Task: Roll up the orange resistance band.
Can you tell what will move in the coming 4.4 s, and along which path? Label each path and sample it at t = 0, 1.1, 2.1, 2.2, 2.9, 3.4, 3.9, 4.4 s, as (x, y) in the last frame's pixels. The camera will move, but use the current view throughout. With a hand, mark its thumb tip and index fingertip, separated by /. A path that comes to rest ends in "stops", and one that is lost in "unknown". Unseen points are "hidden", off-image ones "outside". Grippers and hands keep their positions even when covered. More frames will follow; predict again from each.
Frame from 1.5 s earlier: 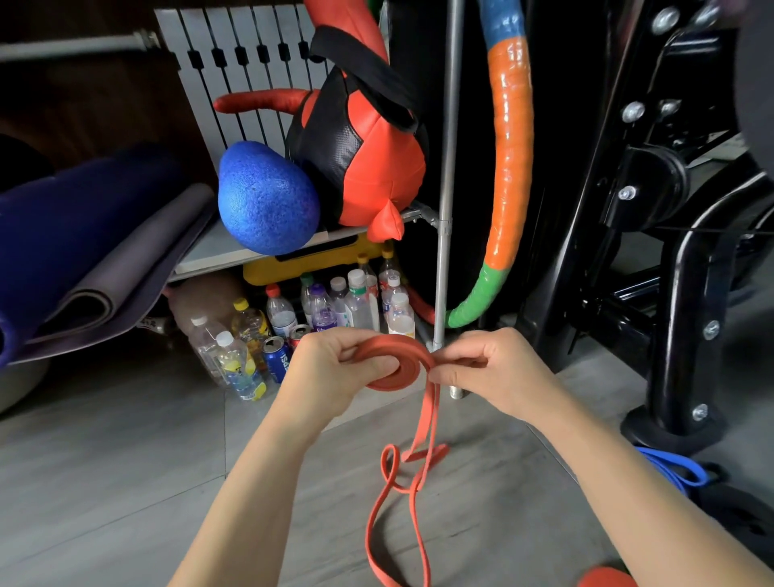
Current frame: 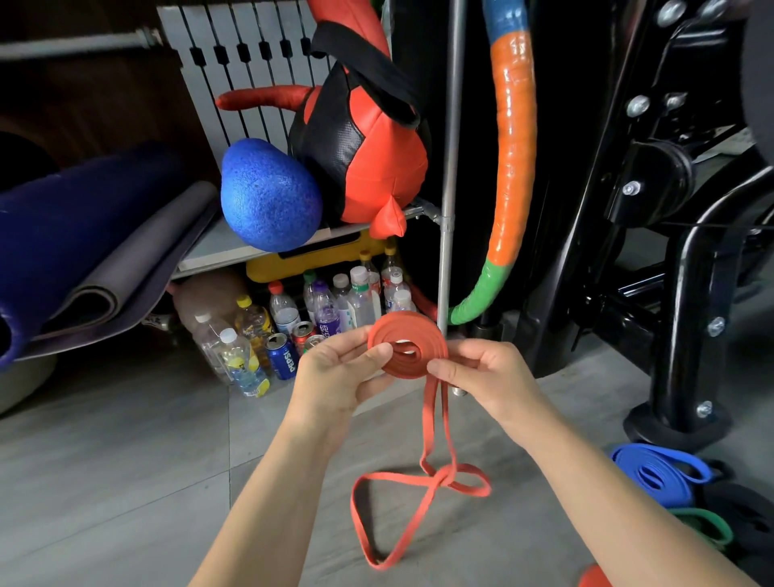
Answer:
orange resistance band: (406, 346) (376, 330) (377, 332) (378, 332) (412, 380) (394, 352) (401, 374) (414, 384)
left hand: (393, 350)/(394, 329) (366, 322)/(366, 297) (372, 326)/(368, 287) (374, 325)/(370, 285) (407, 370)/(431, 338) (388, 344)/(384, 309) (397, 343)/(411, 333) (419, 353)/(431, 353)
right hand: (425, 370)/(422, 353) (392, 350)/(388, 340) (414, 354)/(408, 342) (418, 355)/(409, 334) (417, 381)/(420, 372) (416, 363)/(413, 354) (412, 377)/(418, 362) (419, 375)/(419, 365)

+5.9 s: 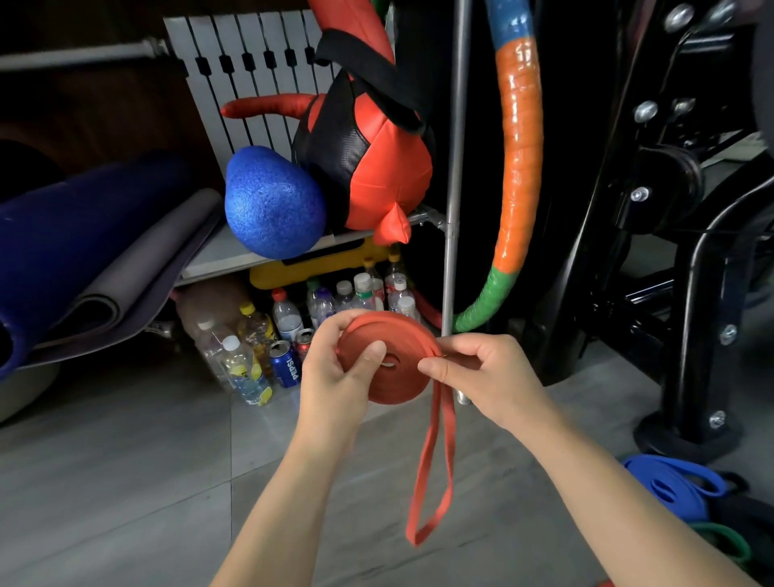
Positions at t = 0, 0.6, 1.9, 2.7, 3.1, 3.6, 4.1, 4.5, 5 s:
orange resistance band: (387, 358) (399, 370) (413, 374) (420, 356) (437, 411) (421, 368) (417, 357) (415, 358) (419, 367)
left hand: (381, 346)/(374, 313) (372, 323)/(387, 324) (415, 365)/(421, 337) (418, 343)/(406, 328) (437, 395)/(448, 337) (412, 362)/(418, 306) (406, 354)/(417, 302) (405, 353)/(408, 300) (411, 363)/(420, 314)
right hand: (414, 362)/(415, 348) (433, 360)/(424, 349) (434, 373)/(429, 352) (442, 361)/(447, 352) (436, 396)/(437, 385) (460, 333)/(456, 330) (461, 345)/(452, 324) (459, 334)/(446, 308) (443, 361)/(439, 341)

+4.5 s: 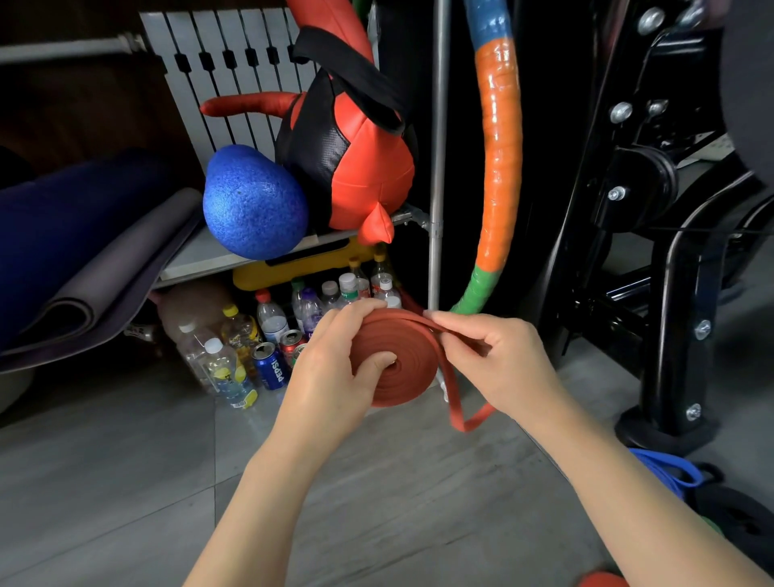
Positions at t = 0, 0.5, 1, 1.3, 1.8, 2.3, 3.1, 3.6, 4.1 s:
orange resistance band: (395, 358) (400, 367) (407, 364) (411, 374) (415, 393) (343, 350) (403, 382) (399, 369) (417, 380)
left hand: (386, 353)/(388, 300) (392, 363)/(400, 314) (402, 355)/(399, 318) (383, 325)/(403, 332) (415, 375)/(425, 344) (336, 330)/(333, 311) (400, 363)/(404, 346) (393, 349)/(390, 331) (416, 362)/(413, 345)
right hand: (440, 333)/(426, 307) (424, 360)/(420, 340) (425, 377)/(426, 366) (430, 382)/(429, 372) (415, 389)/(425, 378) (455, 412)/(455, 401) (415, 369)/(408, 343) (427, 363)/(417, 349) (435, 371)/(429, 357)

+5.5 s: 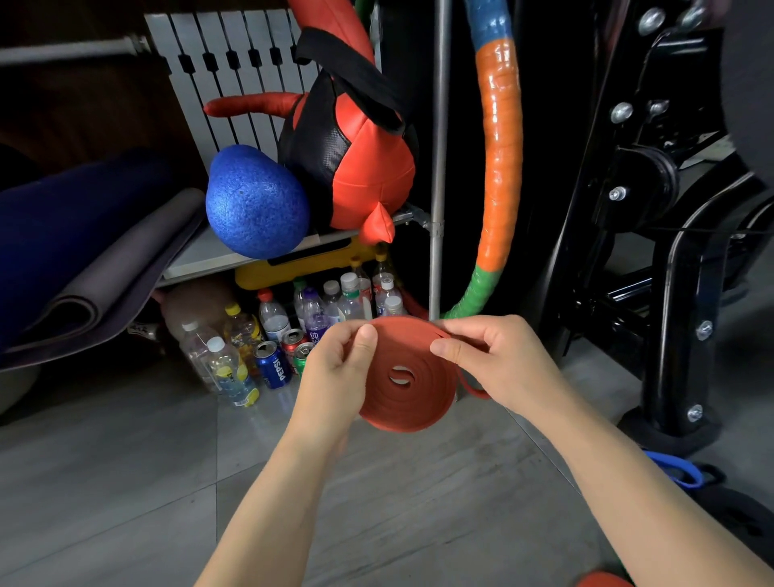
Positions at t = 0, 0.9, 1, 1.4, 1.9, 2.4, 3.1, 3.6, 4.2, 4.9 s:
orange resistance band: (403, 374) (395, 357) (392, 355) (424, 384) outside outside outside outside outside outside
left hand: (369, 324)/(386, 328) (385, 358)/(363, 303) (383, 356)/(361, 300) (415, 383)/(389, 337) outside/(488, 549) outside outside outside outside outside
right hand: (428, 343)/(426, 318) (440, 339)/(439, 319) (445, 335)/(438, 322) (440, 385)/(454, 369) outside outside outside outside outside outside

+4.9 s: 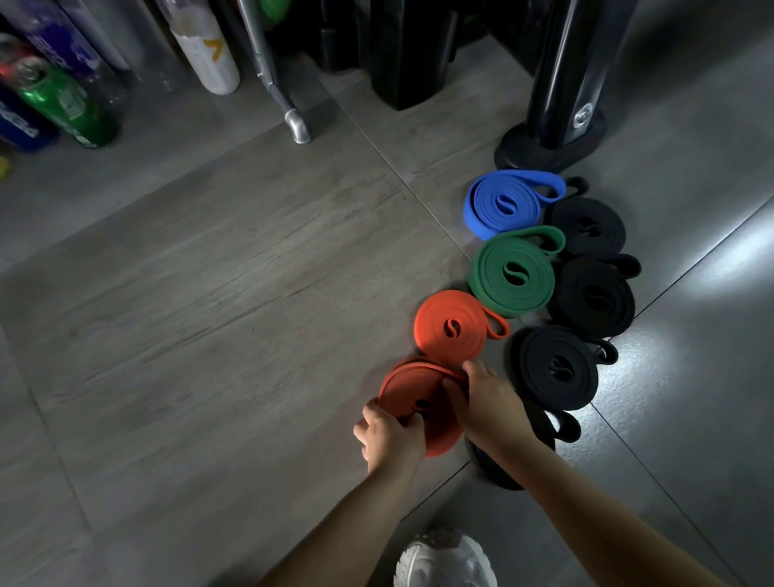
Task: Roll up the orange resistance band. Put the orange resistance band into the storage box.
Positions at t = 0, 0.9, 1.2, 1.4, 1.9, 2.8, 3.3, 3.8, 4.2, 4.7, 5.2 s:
orange resistance band: (422, 409) (407, 370) (451, 337) (452, 327) (459, 332) (411, 347) (350, 353) (321, 356) (284, 334) hidden hidden
left hand: (414, 412)/(377, 405) (392, 349)/(380, 348) (443, 314)/(420, 312) (441, 306)/(408, 306) (471, 307)/(422, 315) (411, 375)/(399, 315) (354, 360)/(334, 299) (290, 323)/(307, 287) (250, 273)/(269, 261) unknown
right hand: (446, 377)/(460, 366) (435, 347)/(432, 355) (457, 327)/(478, 319) (458, 317)/(491, 316) (461, 320)/(482, 317) (398, 398)/(409, 270) (358, 379)/(378, 302) (335, 362)/(363, 287) (286, 313)/(320, 261) unknown

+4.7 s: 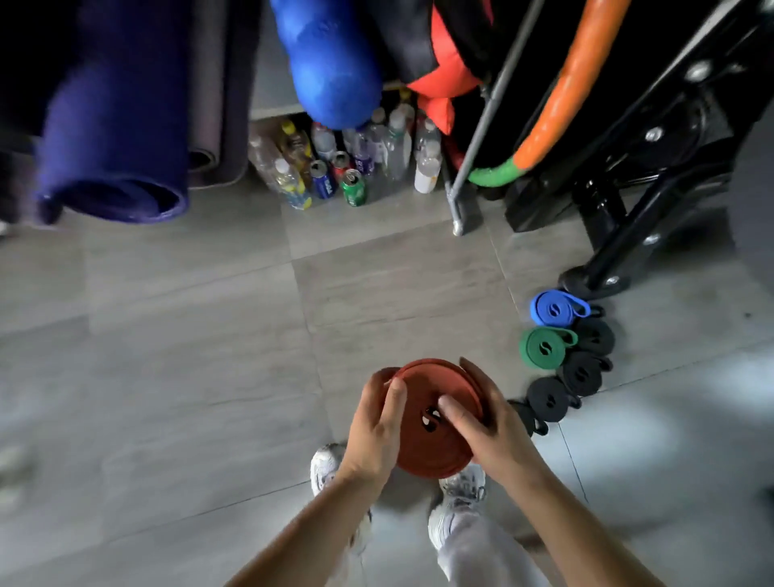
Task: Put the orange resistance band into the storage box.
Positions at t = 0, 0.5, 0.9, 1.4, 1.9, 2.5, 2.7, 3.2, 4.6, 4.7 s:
orange resistance band: (432, 418) (191, 571) outside hidden hidden hidden hidden hidden outside outside
left hand: (403, 375)/(414, 378) (137, 515)/(144, 494) outside unknown
right hand: (440, 401)/(455, 357) (192, 538)/(237, 451) outside unknown

